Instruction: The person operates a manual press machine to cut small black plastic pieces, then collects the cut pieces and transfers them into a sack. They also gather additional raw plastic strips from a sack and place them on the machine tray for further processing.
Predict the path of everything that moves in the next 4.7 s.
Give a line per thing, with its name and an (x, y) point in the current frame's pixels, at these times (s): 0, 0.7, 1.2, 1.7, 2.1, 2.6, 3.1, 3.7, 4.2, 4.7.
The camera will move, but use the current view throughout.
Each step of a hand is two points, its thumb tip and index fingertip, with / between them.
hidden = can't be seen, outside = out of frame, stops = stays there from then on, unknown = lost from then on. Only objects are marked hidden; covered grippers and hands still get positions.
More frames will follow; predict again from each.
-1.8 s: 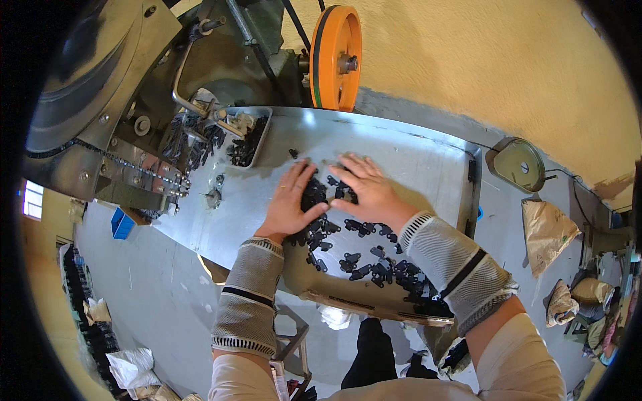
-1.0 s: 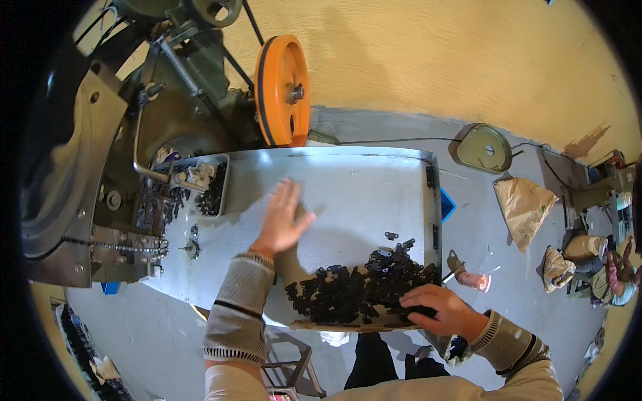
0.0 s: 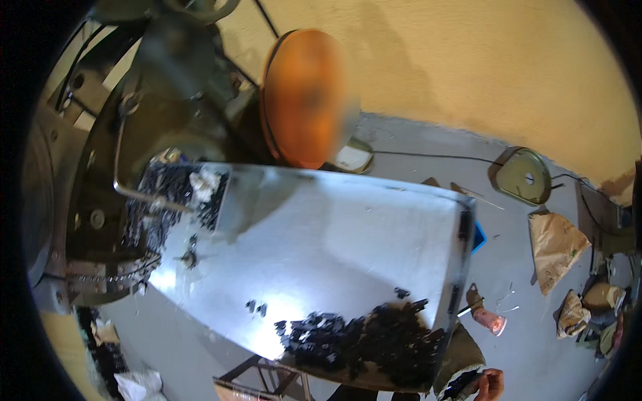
left hand: (276, 398)/(269, 392) outside/(291, 396) outside outside/(303, 399) outside outside/(453, 400) (391, 293)/(381, 278) (386, 349)/(388, 348) (408, 309)/(403, 302) (385, 313)/(374, 311)
right hand: (483, 377)/(483, 374) (447, 339)/(463, 319) (454, 334)/(477, 312) (453, 329)/(478, 299) outside/(492, 396) outside/(433, 391) (407, 391)/(400, 389) (409, 347)/(400, 349) (391, 349)/(388, 349) (386, 353)/(382, 350)

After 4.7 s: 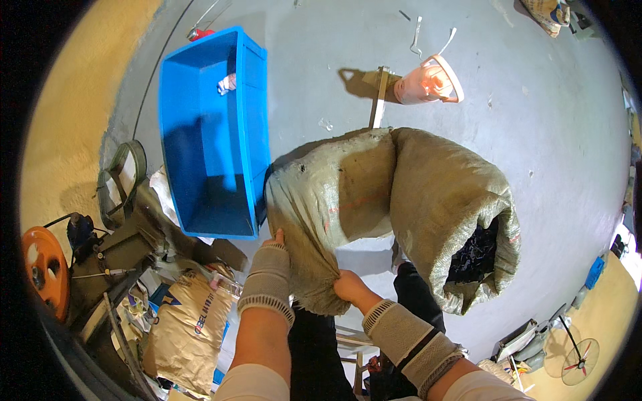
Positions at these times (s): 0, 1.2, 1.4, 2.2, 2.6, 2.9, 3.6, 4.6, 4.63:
green woven sack with frayed edge: (323, 206) (336, 281) (338, 284) (341, 291) (320, 308) (317, 288) (318, 297) (347, 238) (347, 238)
green woven sack with rolled rim: (454, 216) (454, 216) (454, 216) (454, 216) (454, 216) (454, 216) (454, 216) (439, 211) (443, 209)
left hand: (284, 235)/(278, 242) (311, 319)/(316, 324) (314, 323)/(316, 327) (328, 327)/(319, 320) (303, 350)/(264, 328) (294, 317)/(310, 302) (296, 332)/(269, 318) (421, 253)/(399, 228) (421, 256)/(400, 233)
right hand: (330, 282)/(328, 278) (404, 312)/(405, 305) (406, 318)/(408, 318) (423, 313)/(423, 296) (404, 308)/(400, 298) (375, 312)/(378, 294) (377, 356)/(382, 316) (447, 291)/(445, 291) (455, 290)/(453, 290)

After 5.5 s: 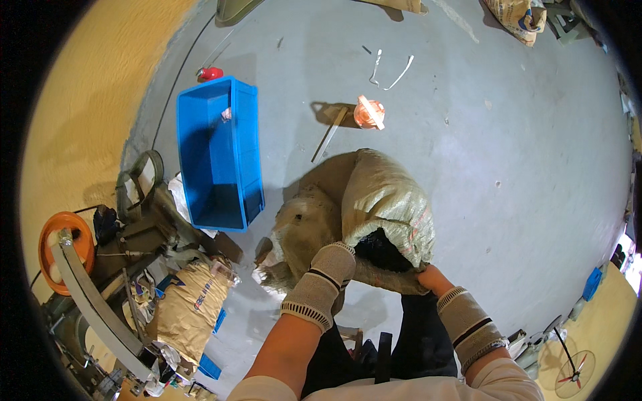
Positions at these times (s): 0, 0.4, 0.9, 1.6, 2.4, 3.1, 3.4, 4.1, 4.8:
left hand: (346, 264)/(350, 254) (347, 263)/(349, 260) (363, 271)/(359, 260) (268, 219)/(287, 216) (256, 191)/(257, 204) (261, 244)/(258, 232) (212, 199)/(221, 198) (195, 182)/(206, 179) (184, 175)/(194, 169)
right hand: (413, 275)/(417, 270) (416, 272)/(416, 266) (425, 264)/(428, 258) (341, 306)/(342, 285) (243, 356)/(238, 346) outside outside (216, 366)/(213, 358) (221, 400)/(214, 392)

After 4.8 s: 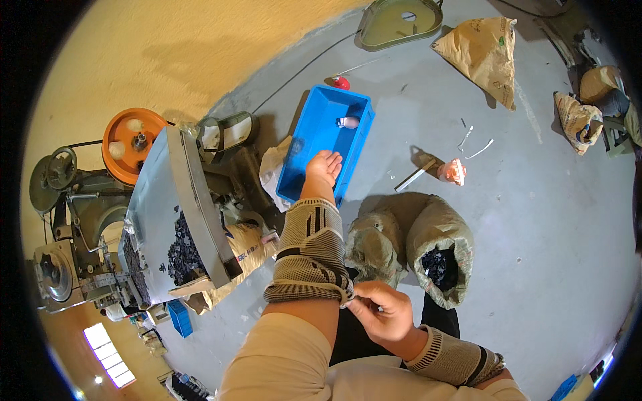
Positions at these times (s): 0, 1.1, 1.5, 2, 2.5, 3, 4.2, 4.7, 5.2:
green woven sack with frayed edge: (375, 247) (375, 247) (375, 247) (375, 247) (375, 247) (375, 247) (373, 259) (371, 261) (373, 248)
left hand: (325, 151)/(331, 151) (325, 195)/(323, 194) (322, 223)/(321, 222) (354, 228)/(351, 228) (507, 341)/(511, 326) (514, 385)/(521, 378) (340, 277)/(345, 274) (317, 278)/(329, 278) (311, 277)/(310, 276)
right hand: (351, 304)/(354, 293) (342, 327)/(337, 298) (349, 339)/(340, 329) (393, 323)/(393, 316) (501, 225)/(502, 225) (479, 257)/(483, 256) (406, 262)/(399, 260) (411, 262)/(397, 268) (403, 247)/(409, 249)

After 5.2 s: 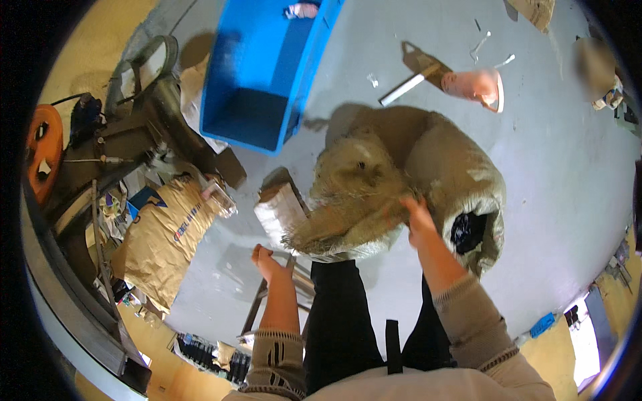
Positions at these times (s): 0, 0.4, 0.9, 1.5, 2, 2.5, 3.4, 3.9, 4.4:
green woven sack with frayed edge: (356, 195) (359, 190) (360, 199) (354, 197) (354, 195) (356, 189) (354, 183) (359, 186) (357, 178)
left hand: (271, 248)/(270, 246) (355, 237)/(350, 214) (315, 204)/(318, 203) (319, 235)/(308, 237) (290, 235)/(299, 229) (339, 220)/(333, 203) (329, 206)/(312, 209) (308, 223)/(313, 215) (344, 210)/(336, 207)
right hand: (405, 198)/(409, 195) (375, 226)/(381, 228) (412, 240)/(400, 237) (375, 253)/(389, 230) (405, 186)/(391, 186) (373, 229)/(380, 227) (372, 216)/(383, 199) (413, 147)/(413, 144) (353, 197)/(357, 179)

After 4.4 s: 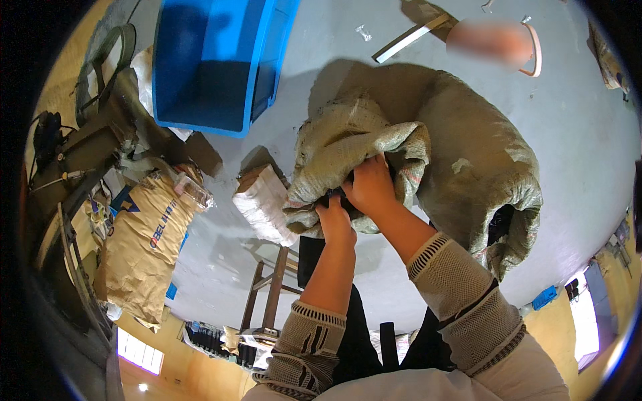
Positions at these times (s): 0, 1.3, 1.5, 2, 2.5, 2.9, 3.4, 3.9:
bundle of black plastic strips: hidden hidden hidden hidden hidden (337, 195) (345, 200) (362, 197)
left hand: (337, 196)/(327, 191) (324, 191)/(328, 192) (319, 186)/(326, 186) (318, 181)/(321, 177) (311, 187)/(320, 180) (325, 185)/(320, 178) (331, 186)/(327, 180) (343, 184)/(341, 176)
right hand: (347, 182)/(351, 158) (330, 182)/(338, 160) (333, 179)/(341, 157) (341, 193)/(341, 163) (340, 209)/(335, 176) (346, 206)/(338, 171) (347, 211)/(345, 176) (353, 213)/(359, 174)

